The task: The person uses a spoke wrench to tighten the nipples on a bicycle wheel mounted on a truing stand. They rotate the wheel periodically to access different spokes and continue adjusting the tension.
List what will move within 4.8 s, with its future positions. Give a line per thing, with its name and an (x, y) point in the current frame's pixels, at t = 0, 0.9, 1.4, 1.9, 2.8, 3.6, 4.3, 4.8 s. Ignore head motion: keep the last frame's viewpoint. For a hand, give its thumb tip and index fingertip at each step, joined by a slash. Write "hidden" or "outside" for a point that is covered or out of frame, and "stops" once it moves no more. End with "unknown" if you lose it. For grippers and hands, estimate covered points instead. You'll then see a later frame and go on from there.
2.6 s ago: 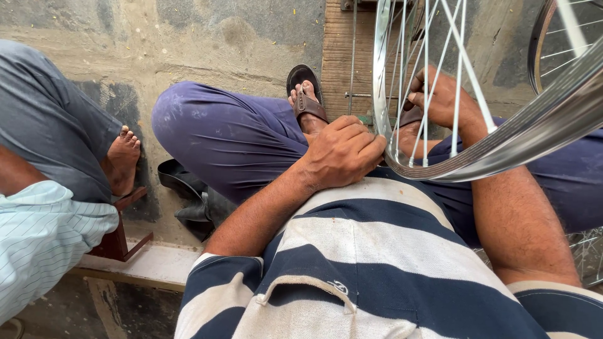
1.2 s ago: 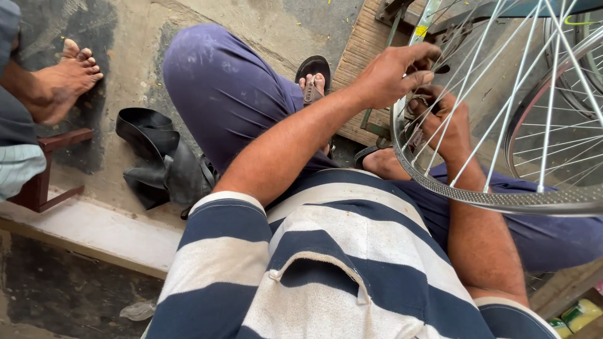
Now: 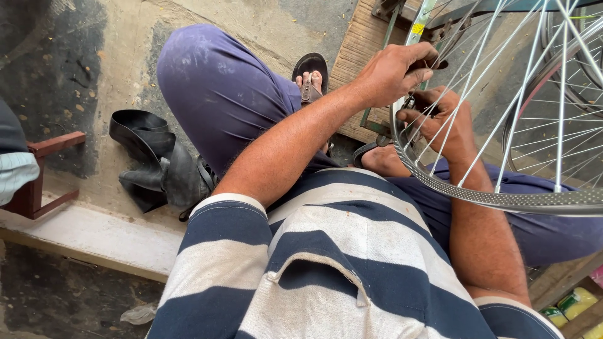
silver spoked bicycle wheel: (504, 104) (515, 98) (510, 100) (509, 98) (507, 103) (516, 106) (519, 113) (500, 114)
small round metal spoke wrench: (409, 102) (428, 95) (440, 104) (431, 101) (410, 103) (411, 101) hidden hidden
left hand: (429, 74)/(432, 60) (432, 76)/(433, 63) (429, 75)/(430, 59) (430, 74)/(432, 59) (431, 74)/(432, 63) (431, 67)/(430, 53) (405, 167)/(417, 151) (395, 152)/(395, 143)
right hand: (398, 115)/(411, 101) (430, 96)/(428, 86) (436, 99)/(438, 89) (428, 102)/(426, 90) (411, 107)/(413, 94) (404, 114)/(407, 90) (450, 79)/(462, 67) (442, 78)/(456, 69)

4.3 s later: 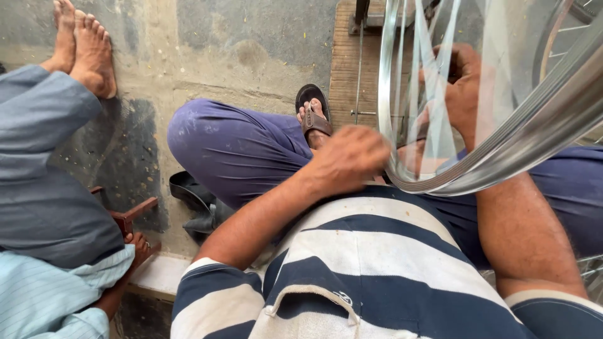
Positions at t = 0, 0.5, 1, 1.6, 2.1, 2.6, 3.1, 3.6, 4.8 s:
silver spoked bicycle wheel: (485, 89) (479, 91) (479, 88) (475, 88) (476, 77) (477, 78) (484, 77) (484, 77) (506, 84)
left hand: (386, 168)/(390, 152) (382, 155)/(377, 146) (379, 153)/(380, 140) (383, 140)/(388, 114) (417, 63)/(408, 20) (418, 61)/(408, 19) (418, 62)/(409, 20) (414, 67)/(406, 25) (411, 66)/(400, 29)
right hand: (422, 70)/(434, 53) (418, 69)/(435, 55) (418, 69)/(434, 53) (403, 103)/(405, 77) (403, 111)/(404, 88) (400, 106)/(398, 89) (395, 105)/(403, 94) (419, 87)/(414, 74) (403, 87)/(408, 67)

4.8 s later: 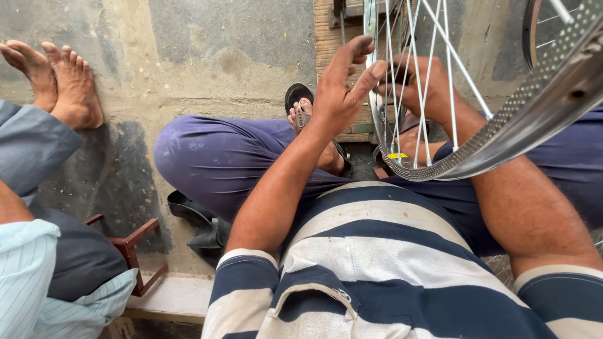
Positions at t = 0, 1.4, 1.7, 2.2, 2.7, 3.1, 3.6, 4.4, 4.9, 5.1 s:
silver spoked bicycle wheel: (476, 80) (458, 91) (458, 91) (457, 90) (456, 91) (457, 90) (467, 92) stops
small round metal spoke wrench: hidden hidden (409, 56) (407, 59) (410, 57) (389, 81) (379, 93) (376, 100) (380, 94) (379, 95)
left hand: (382, 72)/(370, 37) (376, 152)/(371, 133) (376, 152)/(371, 134) (384, 159)/(376, 144) (389, 164)/(380, 145) (362, 79)/(361, 68) (379, 84)/(376, 58) stops
right hand: (383, 91)/(386, 71) (409, 66)/(415, 55) (414, 63)/(417, 54) (411, 63)/(416, 55) (407, 66)/(411, 56) (392, 82)/(393, 64) (382, 92)/(381, 75) (373, 102)/(374, 78) (376, 94)/(380, 79) (367, 104)/(377, 80)

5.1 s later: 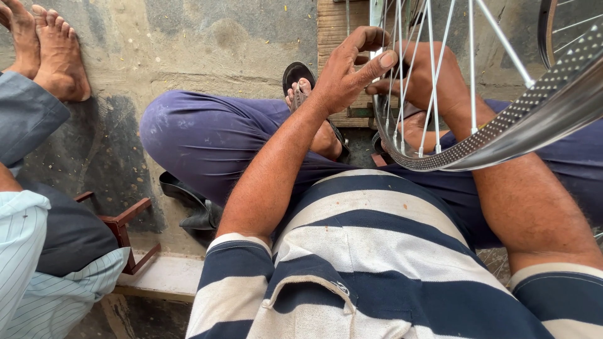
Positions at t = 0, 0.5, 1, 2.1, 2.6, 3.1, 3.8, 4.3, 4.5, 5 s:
silver spoked bicycle wheel: (481, 78) (480, 79) (480, 82) (478, 73) (466, 76) (473, 77) stops
small round metal spoke wrench: (384, 79) (382, 81) (377, 85) (382, 73) (405, 53) (431, 31) (428, 41) (426, 43) stops
left hand: (387, 65)/(383, 39) (390, 65)/(386, 41) (390, 66)/(385, 40) (383, 53)/(381, 22) (401, 157)/(403, 130) (381, 143)/(380, 119) stops
right hand: (372, 89)/(383, 62) (376, 84)/(380, 68) (373, 93)/(384, 67) (377, 86)/(381, 62) (408, 46)/(418, 21) (418, 42)/(428, 15) (422, 51)/(428, 29) (416, 56)/(423, 41) (418, 51)/(423, 35) (415, 54)/(418, 32)

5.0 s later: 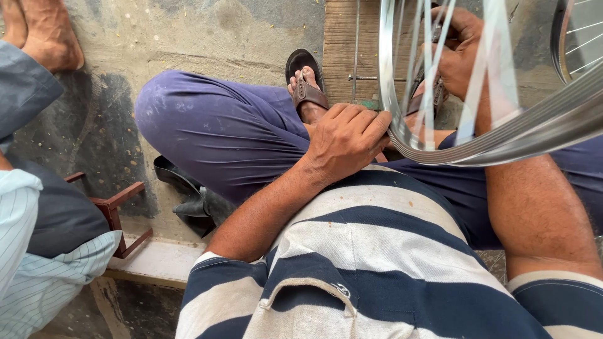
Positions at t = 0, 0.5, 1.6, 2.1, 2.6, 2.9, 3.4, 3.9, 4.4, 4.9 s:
silver spoked bicycle wheel: (487, 77) (487, 77) (486, 73) (490, 46) (481, 56) (482, 47) (479, 34) (488, 35) (493, 36) (508, 43)
small round metal spoke wrench: (433, 33) (433, 36) (428, 42) (417, 48) (401, 75) (409, 71) (411, 70) (419, 52) (407, 75) (404, 71)
left hand: (389, 139)/(387, 114) (389, 138)/(388, 114) (394, 147)/(392, 115) (411, 31)/(407, 3) (421, 38)/(416, 9) (420, 37)/(417, 8) (421, 38)/(418, 10) (414, 37)/outside (419, 39)/outside (419, 34)/outside
right hand: (424, 48)/(428, 24) (424, 48)/(425, 28) (420, 48)/(419, 31) (409, 63)/(411, 32) (387, 79)/(394, 54) (379, 79)/(393, 55) (388, 83)/(395, 65) (410, 64)/(414, 41) (410, 85)/(405, 63) (409, 84)/(402, 59)

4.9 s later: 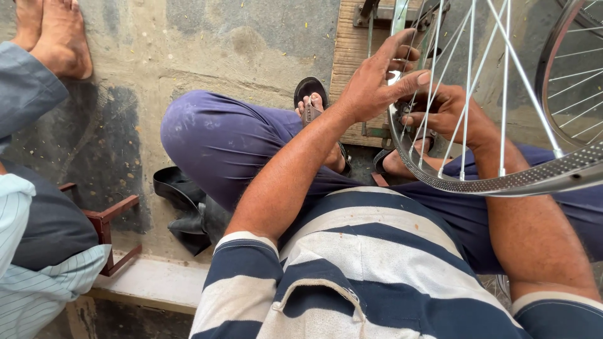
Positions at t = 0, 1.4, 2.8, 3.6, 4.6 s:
silver spoked bicycle wheel: (497, 94) (488, 101) (487, 118) (497, 115) (493, 113)
small round metal spoke wrench: (405, 109) (411, 102) (418, 96) stops
left hand: (423, 80)/(410, 30) (426, 85)/(416, 30) (427, 87)/(418, 47) (426, 86)/(419, 38) (423, 85)/(416, 36)
right hand: (409, 121)/(403, 99) (408, 95)/(407, 86) (399, 97)/(409, 85) (408, 93)/(409, 85) (395, 107)/(405, 84)

